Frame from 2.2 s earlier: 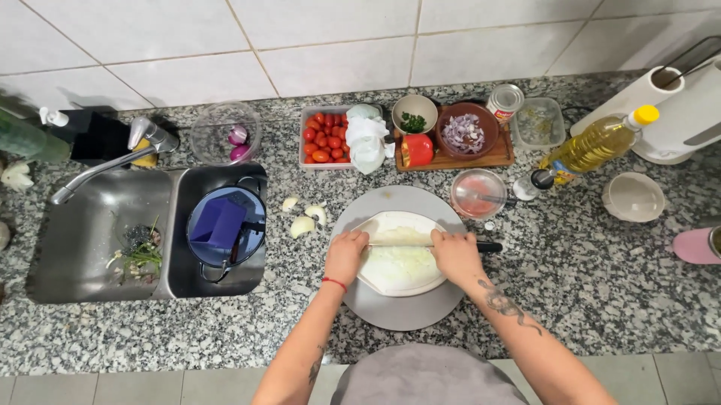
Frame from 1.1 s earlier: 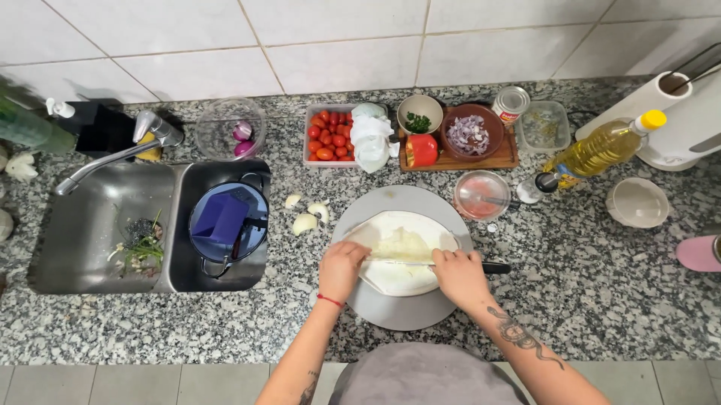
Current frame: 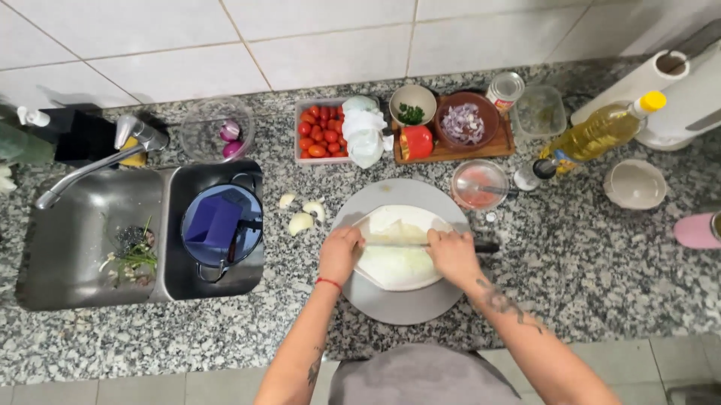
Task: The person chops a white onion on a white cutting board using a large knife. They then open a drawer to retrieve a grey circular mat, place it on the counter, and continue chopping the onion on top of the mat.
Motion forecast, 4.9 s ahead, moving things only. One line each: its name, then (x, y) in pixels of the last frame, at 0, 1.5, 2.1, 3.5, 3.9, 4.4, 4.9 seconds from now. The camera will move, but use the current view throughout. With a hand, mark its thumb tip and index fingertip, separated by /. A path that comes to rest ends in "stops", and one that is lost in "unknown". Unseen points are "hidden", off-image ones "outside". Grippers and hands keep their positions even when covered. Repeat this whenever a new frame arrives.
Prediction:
large black-handled knife: (426, 245) (433, 254) (428, 245) (467, 220) (455, 225) (437, 247) (419, 248)
left hand: (364, 241)/(360, 243) (375, 255)/(367, 258) (369, 244)/(362, 246) (453, 245)/(453, 239) (414, 242)/(415, 239) (352, 251)/(353, 233) (364, 248)/(363, 251)
right hand: (426, 246)/(435, 246) (437, 253)/(444, 254) (429, 243)/(437, 245) (477, 231)/(484, 238) (461, 233)/(470, 239) (439, 255)/(449, 262) (430, 250)/(431, 253)

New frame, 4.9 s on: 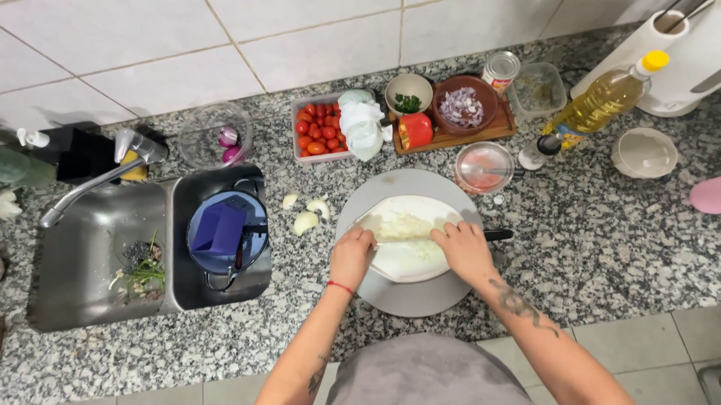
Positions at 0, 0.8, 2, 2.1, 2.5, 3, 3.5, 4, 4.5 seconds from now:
large black-handled knife: (430, 236) (424, 225) (445, 241) (442, 241) (440, 234) (439, 229) (437, 226) (435, 232) (446, 256)
left hand: (373, 240)/(372, 243) (366, 237)/(365, 239) (386, 246)/(378, 247) (386, 245)/(378, 246) (380, 242)/(374, 242) (378, 242)/(371, 242) (376, 239)/(370, 240) (373, 244)/(374, 244) (384, 265)/(381, 266)
right hand: (442, 237)/(443, 240) (431, 225)/(429, 223) (444, 242)/(452, 240) (444, 241)/(450, 239) (439, 236)/(445, 234) (435, 231)/(443, 230) (437, 227)/(443, 229) (446, 233)/(443, 234) (453, 256)/(465, 249)

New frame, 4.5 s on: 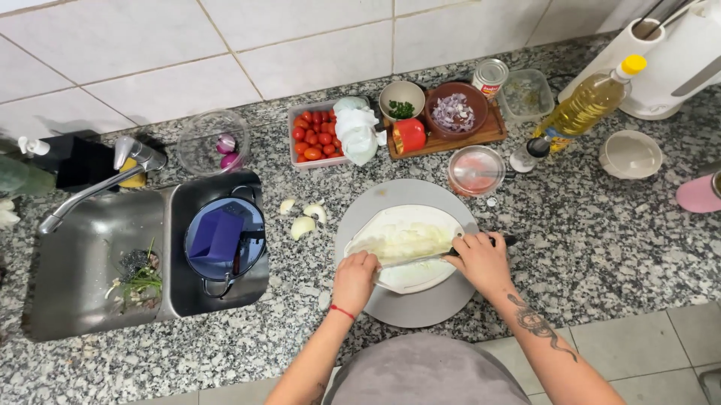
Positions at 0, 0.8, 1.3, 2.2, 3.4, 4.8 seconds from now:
large black-handled knife: (439, 254) (436, 237) (432, 233) (453, 250) (439, 232) (440, 236)
left hand: (380, 265)/(376, 267) (375, 247)/(370, 249) (371, 247)/(365, 248) (395, 270)/(392, 268) (381, 248)/(378, 249) (380, 250)/(376, 251)
right hand: (446, 254)/(458, 246) (440, 244)/(451, 239) (435, 240)/(445, 234) (460, 253)/(469, 248) (444, 232)/(452, 230) (442, 240)/(452, 236)

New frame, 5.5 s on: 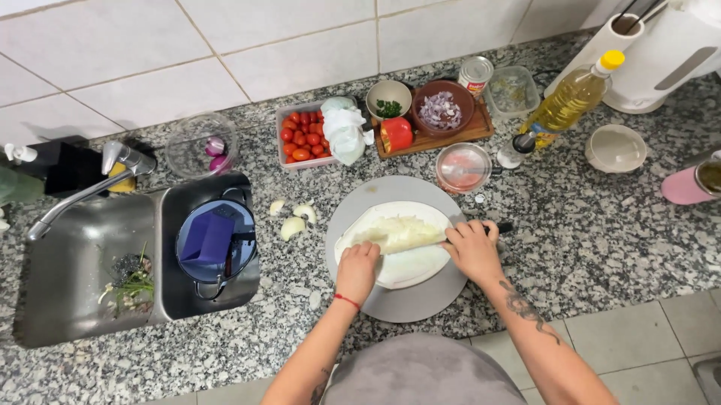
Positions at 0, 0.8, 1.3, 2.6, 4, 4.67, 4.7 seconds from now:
large black-handled knife: (439, 242) (436, 232) (431, 227) (441, 238) (424, 225) (448, 242) (448, 239)
left hand: (376, 257)/(377, 255) (373, 245)/(374, 244) (371, 243)/(367, 241) (380, 253)/(377, 250) (368, 242)/(364, 240) (388, 260)/(383, 260) (389, 257)/(383, 258)
right hand: (443, 245)/(452, 238) (439, 230)/(450, 227) (432, 226)/(441, 223) (444, 242)/(453, 237) (428, 222)/(437, 220) (453, 240)/(462, 238) (452, 239)/(461, 237)

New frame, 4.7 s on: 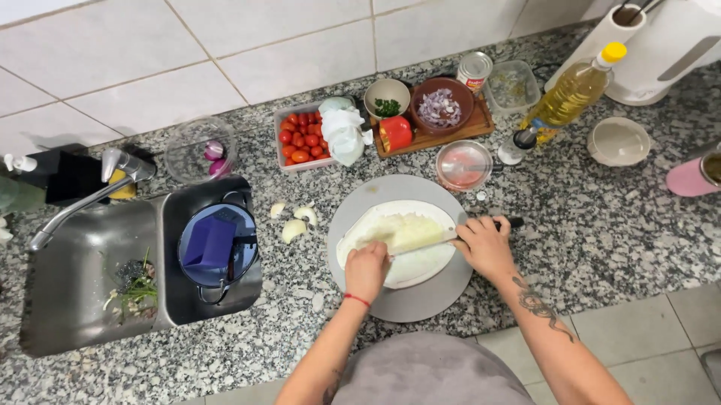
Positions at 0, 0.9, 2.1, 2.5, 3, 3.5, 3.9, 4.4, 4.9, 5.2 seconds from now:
large black-handled knife: (447, 240) (431, 231) (418, 220) (418, 223) (426, 228) (428, 239) (442, 248) (436, 236) (430, 230) (427, 231)
left hand: (388, 259)/(383, 261) (378, 249)/(374, 247) (360, 243)/(358, 242) (359, 242)/(357, 242) (366, 249)/(362, 248) (366, 250)/(362, 250) (381, 260)/(378, 263) (377, 253)/(373, 253) (372, 252)/(368, 252) (374, 250)/(368, 247)
right hand: (451, 239)/(460, 237) (435, 228)/(444, 225) (420, 222)/(427, 217) (421, 224)/(426, 220) (431, 227)/(438, 222) (430, 240)/(439, 237) (444, 251)/(453, 248) (440, 241)/(449, 237) (433, 236)/(441, 233) (431, 232)/(440, 229)

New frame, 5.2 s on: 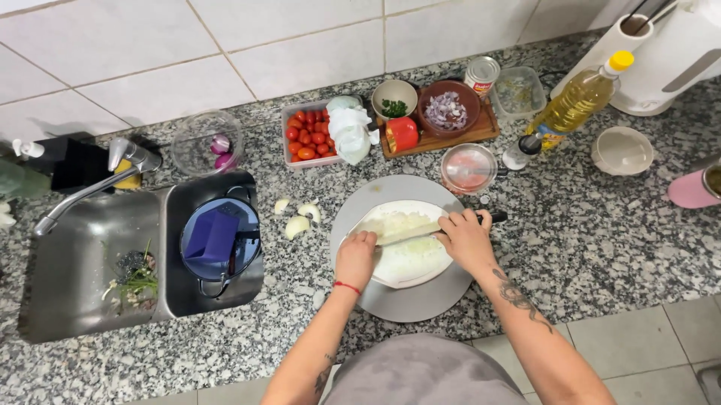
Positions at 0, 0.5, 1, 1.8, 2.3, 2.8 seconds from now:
large black-handled knife: (434, 231) (431, 227) (426, 221) (433, 230) (416, 233) (423, 234)
left hand: (380, 248)/(374, 244) (374, 246)/(369, 244) (370, 243)/(366, 240) (348, 286)/(353, 267) (367, 315)/(368, 299) (372, 315)/(367, 307)
right hand: (438, 233)/(447, 230) (433, 230)/(441, 226) (429, 225)/(438, 222) (451, 239)/(467, 231) (429, 256)/(449, 267) (434, 257)/(447, 281)

